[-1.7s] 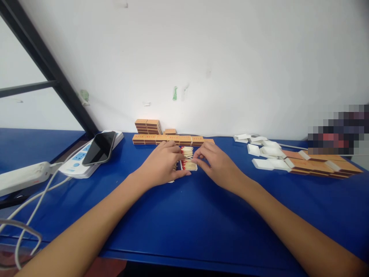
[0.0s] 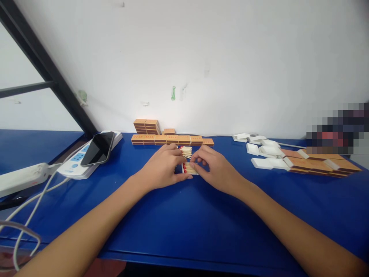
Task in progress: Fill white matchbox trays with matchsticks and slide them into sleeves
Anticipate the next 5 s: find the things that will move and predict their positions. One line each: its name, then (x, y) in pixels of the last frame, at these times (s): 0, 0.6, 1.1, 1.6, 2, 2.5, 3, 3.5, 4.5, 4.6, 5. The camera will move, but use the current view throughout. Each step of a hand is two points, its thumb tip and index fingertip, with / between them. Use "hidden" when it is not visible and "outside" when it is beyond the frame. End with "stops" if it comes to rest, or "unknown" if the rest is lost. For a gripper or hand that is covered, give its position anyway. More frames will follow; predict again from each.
white matchbox tray: (190, 168) (190, 169) (192, 170) (192, 170) (197, 175) (194, 171) (191, 155) (190, 156) hidden hidden hidden
orange matchbox sleeve: (170, 131) (170, 131) (170, 131) (170, 131) (170, 131) (168, 128) (207, 150) (203, 153) (190, 160) stops
left hand: (193, 178)/(184, 169) (195, 179)/(186, 170) (195, 179)/(187, 169) (196, 180)/(187, 170) (199, 186)/(194, 170) (196, 181)/(190, 169) (194, 165)/(186, 153) (194, 167)/(189, 153) (197, 168)/(188, 156) (197, 168)/(188, 156) (199, 170)/(193, 150)
right hand: (194, 163)/(194, 165) (192, 166)/(192, 168) (193, 165)/(193, 167) (194, 165)/(194, 166) (186, 129)/(189, 137) (169, 125)/(175, 129) (212, 144)/(219, 157) (207, 146)/(212, 159) (194, 166)/(190, 146) (189, 171)/(187, 149) (195, 166)/(189, 149)

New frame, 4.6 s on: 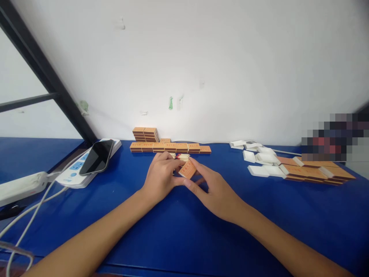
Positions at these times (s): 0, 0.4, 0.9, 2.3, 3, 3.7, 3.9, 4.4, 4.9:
orange matchbox sleeve: (188, 169) (190, 170) (206, 151) (206, 146) stops
white matchbox tray: (240, 142) (240, 142) (240, 142) (240, 143) (182, 158) (173, 148) (178, 156) (188, 164) (177, 151)
left hand: (194, 177)/(186, 165) (196, 179)/(190, 159) (189, 169)/(182, 147) (178, 160)/(178, 154) (181, 164)/(178, 156) (174, 154)/(170, 145) (178, 162)/(174, 155) (188, 173)/(186, 159) (177, 158)/(172, 149)
right hand: (186, 180)/(185, 158) (192, 175)/(186, 158) (209, 157)/(208, 149) (245, 145)/(244, 147) (193, 160)/(190, 165) (191, 165)/(192, 168) (197, 161)/(199, 166) (194, 164)/(195, 169) (190, 165)/(188, 167)

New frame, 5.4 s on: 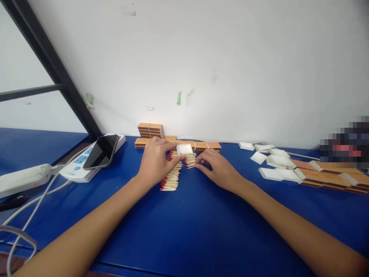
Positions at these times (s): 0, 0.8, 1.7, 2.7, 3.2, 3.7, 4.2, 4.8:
white matchbox tray: (184, 149) (186, 152) (186, 154) (187, 155) (192, 158) (189, 153) (186, 151) (188, 156)
red-tipped matchstick: (191, 167) (192, 169) (194, 171) (194, 175) (198, 162) hidden hidden hidden
red-tipped matchstick: hidden hidden hidden (195, 172) (195, 172) (195, 172) (192, 172) (198, 161)
left hand: (184, 156)/(180, 145) (186, 159)/(181, 148) (186, 161)/(181, 150) (186, 162)/(183, 151) (191, 167)/(188, 155) (187, 160)/(183, 149) (186, 158)/(181, 147) (187, 164)/(184, 152)
right hand: (197, 165)/(197, 165) (200, 169)/(200, 170) (202, 170)/(201, 172) (200, 173)/(202, 175) (205, 161)/(207, 164) (202, 165)/(201, 166) (199, 170)/(199, 173) (203, 161)/(205, 163)

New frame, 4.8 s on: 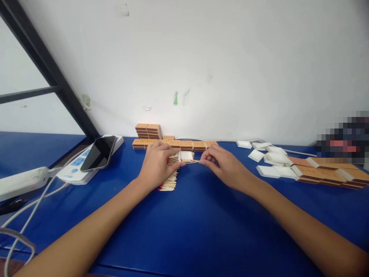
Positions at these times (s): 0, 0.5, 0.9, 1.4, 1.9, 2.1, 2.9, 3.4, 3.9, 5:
white matchbox tray: (186, 156) (188, 155) (183, 150) (186, 156) (187, 153) (183, 148) (181, 151) (190, 158) (179, 148) (188, 156)
red-tipped matchsticks: hidden hidden (189, 163) (196, 159) hidden hidden hidden hidden hidden hidden
left hand: (185, 164)/(182, 152) (187, 163)/(184, 151) (182, 156)/(179, 146) (185, 163)/(181, 152) (186, 160)/(182, 150) (182, 155)/(178, 146) (181, 158)/(176, 148) (190, 165)/(186, 154) (180, 154)/(174, 146) (188, 163)/(184, 152)
right hand: (201, 160)/(202, 163) (199, 157)/(200, 161) (195, 163)/(195, 164) (203, 158)/(204, 161) (199, 156)/(199, 160) (195, 163)/(191, 162) (196, 162)/(196, 166) (195, 154)/(194, 157) (194, 160)/(191, 159) (195, 153)/(195, 155)

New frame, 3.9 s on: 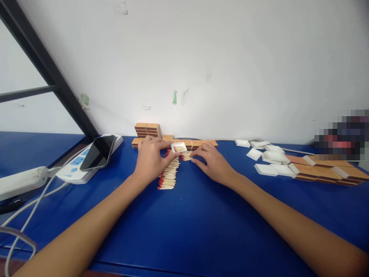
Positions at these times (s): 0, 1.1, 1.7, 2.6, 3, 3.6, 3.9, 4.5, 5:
white matchbox tray: (179, 147) (187, 155) (178, 145) (181, 150) (181, 151) (181, 151) (181, 152) (187, 156) (182, 151)
left hand: (179, 153)/(174, 145) (187, 162)/(183, 151) (178, 151)/(172, 144) (181, 155)/(176, 147) (181, 156)/(175, 147) (181, 158)/(177, 148) (182, 158)/(177, 149) (188, 163)/(183, 152) (182, 158)/(177, 149)
right hand: (193, 159)/(190, 158) (194, 151)/(194, 154) (193, 161)/(194, 162) (195, 166)/(197, 168) (196, 165)/(198, 168) (196, 163)/(198, 164) (198, 162)/(199, 166) (197, 154)/(198, 158) (193, 169)/(194, 170)

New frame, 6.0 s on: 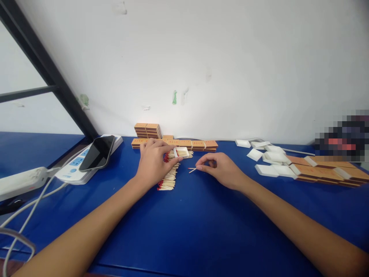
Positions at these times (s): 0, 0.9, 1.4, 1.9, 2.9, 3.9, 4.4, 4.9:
white matchbox tray: (182, 152) (190, 159) (178, 145) (180, 149) (181, 147) (180, 148) (179, 151) (187, 155)
red-tipped matchsticks: (193, 169) (191, 158) hidden hidden hidden hidden hidden hidden
red-tipped matchsticks: hidden hidden (186, 156) (193, 164) (192, 166) hidden hidden hidden
left hand: (182, 157)/(176, 149) (190, 166)/(186, 154) (178, 151)/(173, 144) (180, 155)/(175, 147) (181, 153)/(175, 147) (181, 153)/(175, 146) (180, 155)/(174, 149) (187, 161)/(182, 152)
right hand: (197, 165)/(197, 167) (197, 155)/(198, 158) (193, 158)/(191, 158) (201, 162)/(202, 166) (198, 164)/(199, 166) (192, 163)/(191, 163) (197, 160)/(198, 164) (197, 152)/(197, 155)

